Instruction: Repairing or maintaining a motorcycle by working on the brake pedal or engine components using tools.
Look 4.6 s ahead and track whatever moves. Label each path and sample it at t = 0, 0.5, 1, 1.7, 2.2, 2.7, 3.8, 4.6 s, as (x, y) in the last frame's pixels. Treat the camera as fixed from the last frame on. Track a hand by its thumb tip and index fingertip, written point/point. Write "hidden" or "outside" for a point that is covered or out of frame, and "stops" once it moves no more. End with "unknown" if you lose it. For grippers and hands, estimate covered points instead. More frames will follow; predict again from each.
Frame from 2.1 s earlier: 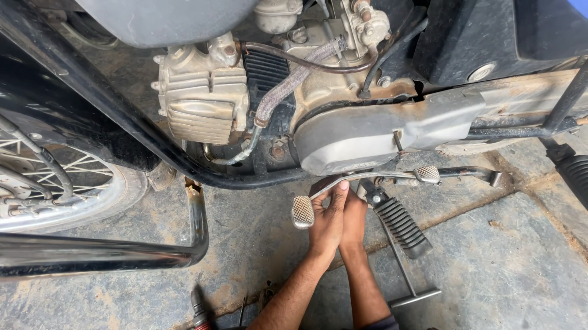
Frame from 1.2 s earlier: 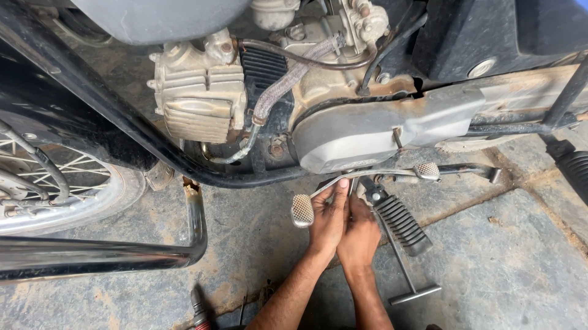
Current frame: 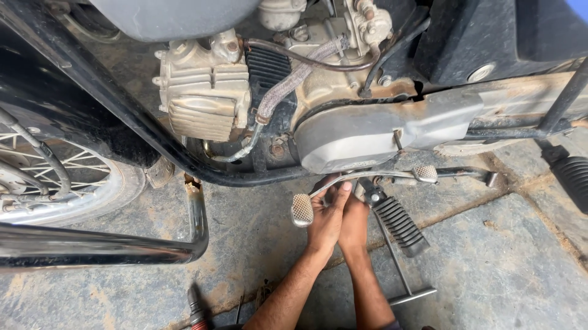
metal heel-toe gear shift pedal: (358, 174) (358, 174) (358, 174) (358, 174) (358, 174) (372, 182) (373, 179) (365, 183)
small steel spanner: hidden (357, 188) (349, 236) (339, 300) (401, 262) (365, 301) stops
left hand: (347, 187)/(344, 180) (350, 189)/(352, 182) (349, 190)/(350, 181) (352, 176)/(335, 166) (358, 181)/(342, 169) (362, 180)/(361, 179) (363, 182)/(358, 184) (357, 186)/(338, 173)
right hand: (335, 195)/(334, 194) (350, 202)/(353, 189) (346, 194)/(349, 183) outside/(357, 326) (431, 284)/(428, 276) (375, 203)/(404, 175) (375, 204)/(396, 188) (365, 197)/(395, 187)

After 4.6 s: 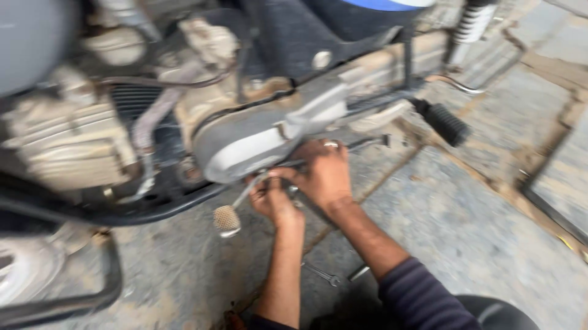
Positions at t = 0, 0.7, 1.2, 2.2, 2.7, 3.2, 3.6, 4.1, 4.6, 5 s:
left hand: (273, 173)/(254, 167) (275, 170)/(261, 164) (275, 170)/(258, 163) (274, 168)/(263, 162) (273, 168)/(254, 161) (273, 168)/(252, 162) (274, 167)/(258, 159) (275, 170)/(253, 163) (274, 168)/(253, 159) (278, 168)/(271, 168)

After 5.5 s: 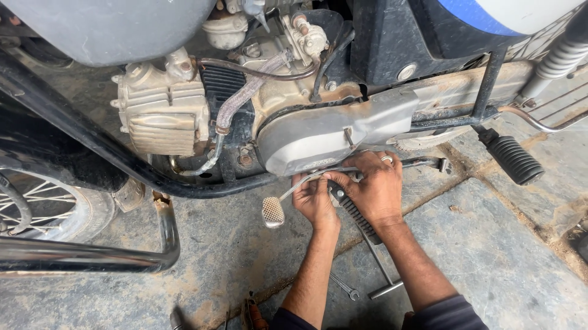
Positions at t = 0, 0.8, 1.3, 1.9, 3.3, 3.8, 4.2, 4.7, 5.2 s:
left hand: (325, 173)/(305, 161) (320, 173)/(304, 162) (322, 172)/(309, 161) (321, 171)/(309, 161) (321, 171)/(309, 160) (320, 169)/(316, 167) (323, 172)/(306, 161) (322, 172)/(308, 160) (322, 173)/(317, 170)

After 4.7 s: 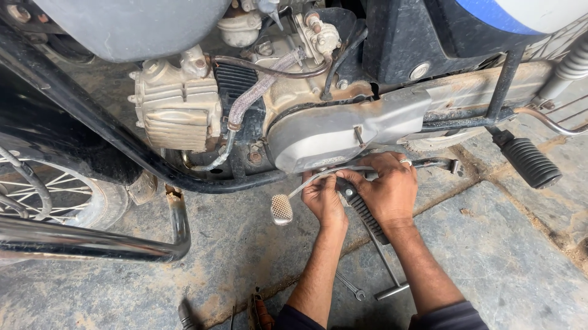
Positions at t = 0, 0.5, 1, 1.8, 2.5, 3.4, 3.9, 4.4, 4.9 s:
left hand: (333, 172)/(319, 159) (333, 172)/(328, 169) (331, 170)/(317, 162) (333, 171)/(316, 164) (333, 169)/(320, 161) (333, 171)/(321, 165) stops

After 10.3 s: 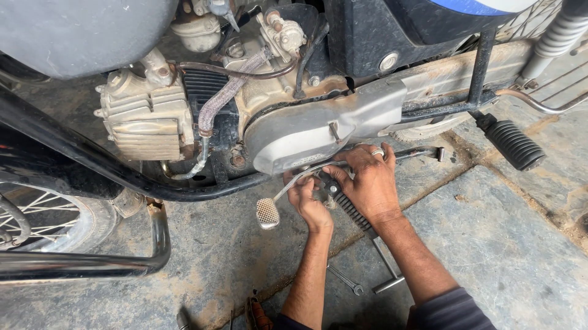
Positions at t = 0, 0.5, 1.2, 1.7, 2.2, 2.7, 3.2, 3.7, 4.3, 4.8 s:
metal heel-toe gear shift pedal: (318, 166) (317, 168) (375, 222) (409, 258) (370, 274) (350, 275) (345, 280) stops
left hand: (308, 179)/(296, 163) (295, 189)/(291, 178) (323, 236)/(320, 222) (345, 314)/(330, 288) (334, 295)/(325, 273) (328, 290)/(318, 271) (325, 292)/(319, 267) (340, 291)/(320, 265) (341, 291)/(331, 279) (338, 287)/(334, 280)
right hand: (326, 171)/(337, 163) (326, 173)/(340, 163) (393, 230)/(414, 228) (408, 281)/(394, 297) (374, 297)/(365, 304) (355, 300)/(348, 308) (349, 307)/(340, 309) (355, 302)/(347, 306) (354, 298)/(346, 304) (353, 297)/(348, 304)

